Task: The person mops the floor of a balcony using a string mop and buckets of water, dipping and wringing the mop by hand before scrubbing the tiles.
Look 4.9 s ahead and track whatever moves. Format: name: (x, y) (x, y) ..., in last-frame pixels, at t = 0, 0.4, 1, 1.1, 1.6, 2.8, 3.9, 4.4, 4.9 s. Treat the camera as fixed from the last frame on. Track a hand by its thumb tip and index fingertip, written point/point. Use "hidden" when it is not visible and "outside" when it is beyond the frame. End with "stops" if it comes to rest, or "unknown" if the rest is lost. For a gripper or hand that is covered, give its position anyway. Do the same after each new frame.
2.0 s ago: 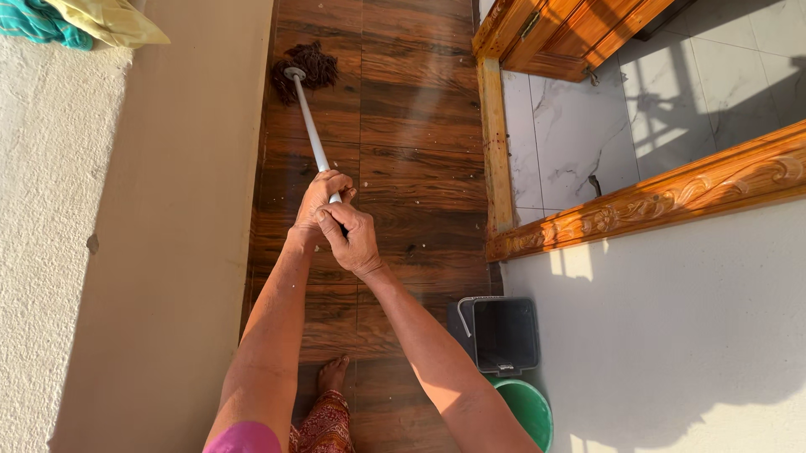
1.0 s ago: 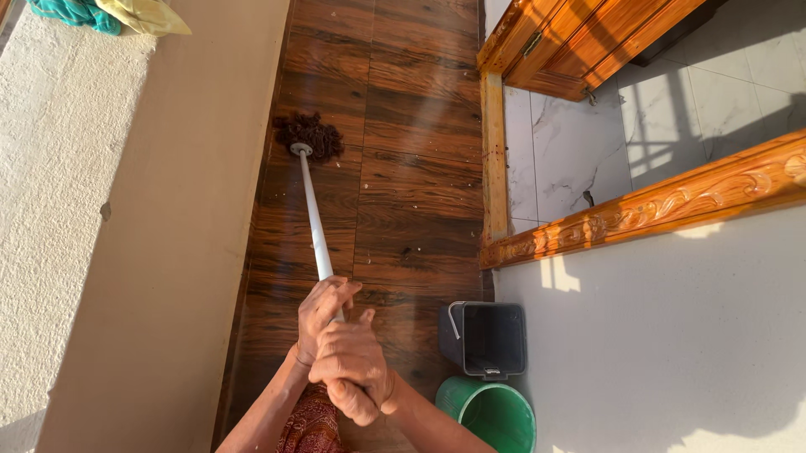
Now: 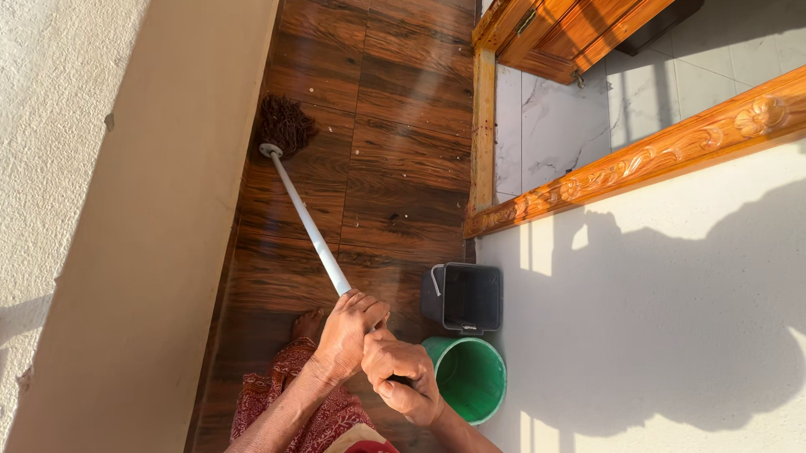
string mop with white handle: (306, 221) (307, 127) (331, 111) (348, 127) (394, 199) (407, 221) (423, 189) (442, 189) (451, 116)
left hand: (380, 319)/(380, 311) (367, 227)/(363, 217) (393, 213)/(376, 207) (418, 227)/(400, 222) (483, 279)/(470, 262) (486, 337)/(456, 339) (460, 334)/(462, 314) (469, 321)/(456, 312) (462, 216)/(473, 180)
right hand: (379, 383)/(380, 382) (359, 243)/(356, 250) (371, 228)/(363, 231) (400, 239)/(392, 243) (466, 292)/(458, 293) (471, 360)/(462, 359) (469, 334)/(465, 328) (469, 332)/(462, 330) (474, 187)/(468, 185)

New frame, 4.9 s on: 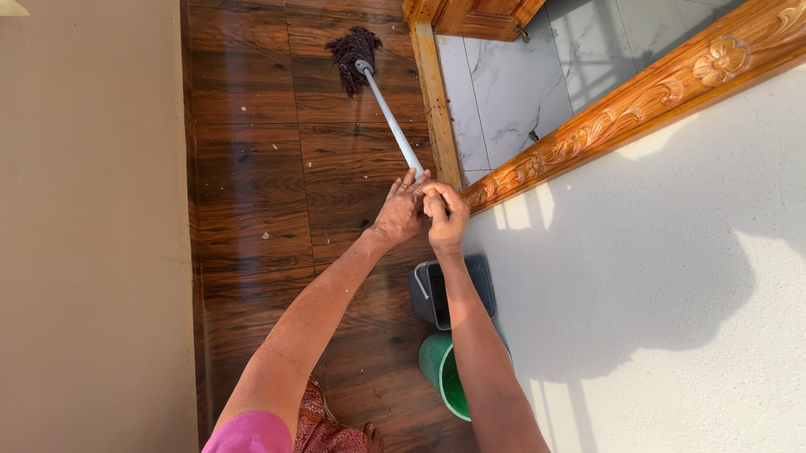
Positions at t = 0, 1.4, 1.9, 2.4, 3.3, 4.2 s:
string mop with white handle: (389, 118) (445, 202) (513, 338) (508, 277) (298, 254) (329, 359)
left hand: (428, 220)/(430, 180) (492, 330)/(503, 301) (574, 420)/(572, 397) (609, 356)/(615, 360) (404, 278)/(404, 271) (440, 365)/(425, 378)
right hand: (431, 195)/(424, 194) (512, 321)/(503, 317) outside (792, 433)/(768, 423) (473, 313)/(460, 313) outside

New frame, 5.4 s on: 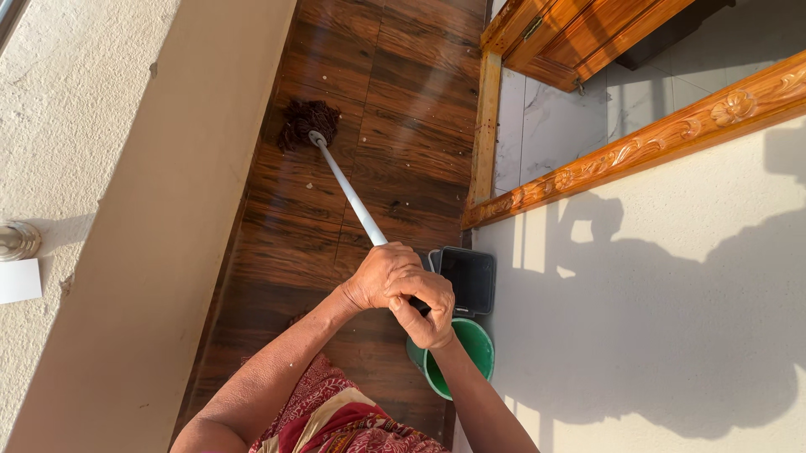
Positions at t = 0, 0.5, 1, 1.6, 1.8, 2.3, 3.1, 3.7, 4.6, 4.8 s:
string mop with white handle: (346, 190) (334, 120) (364, 214) (342, 143) (355, 182) (378, 196) (389, 210) (400, 165) (432, 222) (432, 183)
left hand: (418, 292)/(412, 276) (385, 209)/(379, 198) (434, 336)/(426, 325) (389, 225)/(381, 217) (411, 277)/(399, 273) (461, 285)/(443, 287) (459, 317)/(439, 314) (452, 256)/(447, 248) (504, 338)/(495, 321) (493, 278)/(486, 267)
right hand: (392, 296)/(390, 292) (354, 200)/(354, 198) (417, 343)/(416, 337) (356, 239)/(352, 238) (375, 298)/(373, 298) (434, 297)/(434, 294) (432, 332)/(427, 330) (439, 253)/(436, 252) (505, 333)/(498, 330) (493, 271)/(487, 267)

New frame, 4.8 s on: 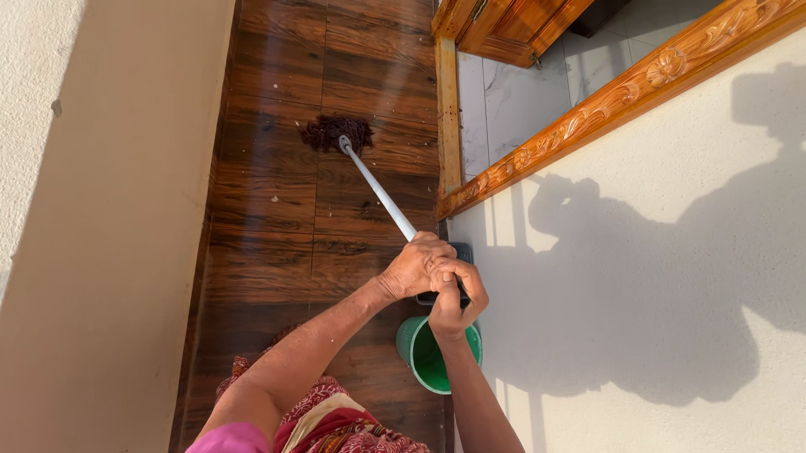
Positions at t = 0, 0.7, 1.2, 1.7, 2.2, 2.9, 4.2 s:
string mop with white handle: (377, 189) (392, 211) (413, 229) (390, 160) (425, 255) (412, 187) (425, 215)
left hand: (456, 275)/(447, 265) (459, 341)/(457, 328) (495, 351)/(487, 340) (421, 253)/(429, 242) (496, 395)/(507, 388) (452, 273)/(451, 271) (472, 319)/(480, 302)
right hand: (447, 271)/(440, 269) (460, 336)/(453, 332) (513, 355)/(508, 350) (411, 254)/(408, 252) (525, 405)/(518, 397) (437, 270)/(439, 269) (490, 319)/(494, 315)

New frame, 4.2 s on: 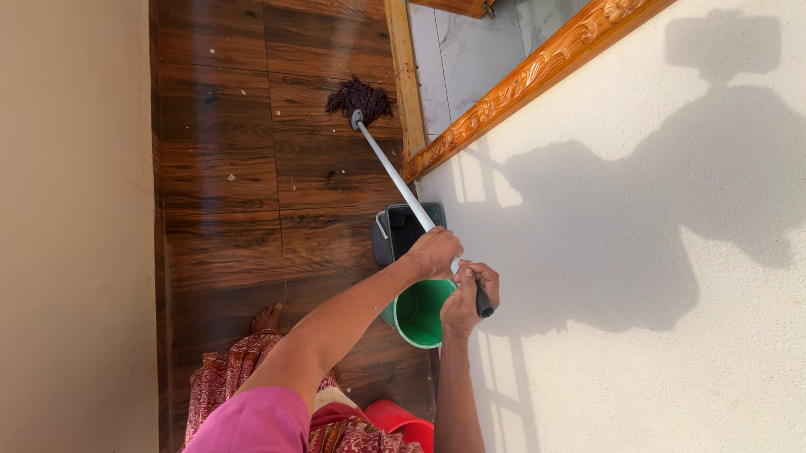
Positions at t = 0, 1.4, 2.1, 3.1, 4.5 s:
string mop with white handle: (394, 176) (255, 117) (243, 199) (184, 88) (297, 137)
left hand: (450, 273)/(456, 257) (372, 180)/(361, 179) (340, 235)/(326, 252) (284, 194)/(267, 182) (356, 226)/(352, 218)
right hand: (469, 271)/(472, 266) (375, 173)/(372, 171) (340, 296)/(326, 295) (238, 209)/(233, 211) (341, 244)/(338, 242)

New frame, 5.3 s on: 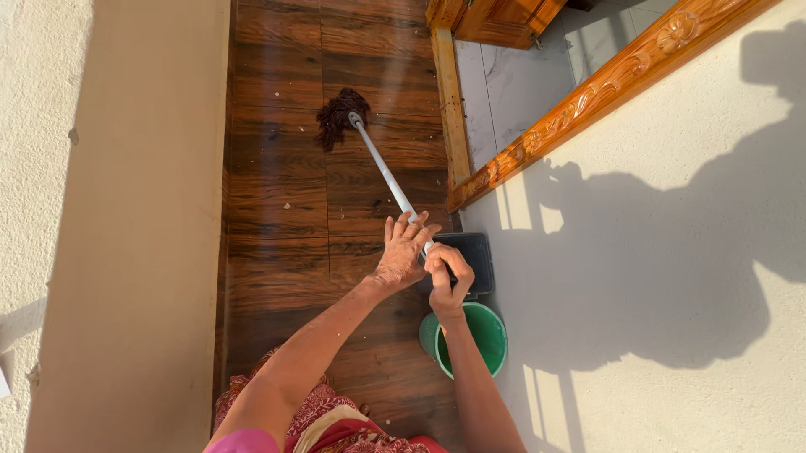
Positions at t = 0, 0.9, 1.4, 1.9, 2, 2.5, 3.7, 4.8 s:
string mop with white handle: (383, 167) (418, 259) (397, 159) (411, 216) (419, 239) (425, 217) (435, 261) (459, 243)
left hand: (431, 268)/(434, 236) (495, 387)/(484, 375) (441, 248)/(432, 241) (451, 329)/(448, 320) (472, 363)/(471, 351) (486, 335)/(480, 326) (515, 373)/(503, 362) (532, 361)/(529, 351)
right hand: (437, 258)/(432, 259) (507, 402)/(498, 401) (431, 246)/(426, 245) (456, 339)/(449, 339) (488, 376)/(480, 375) (498, 342)/(492, 340) (534, 393)/(529, 386) (552, 372)/(545, 366)

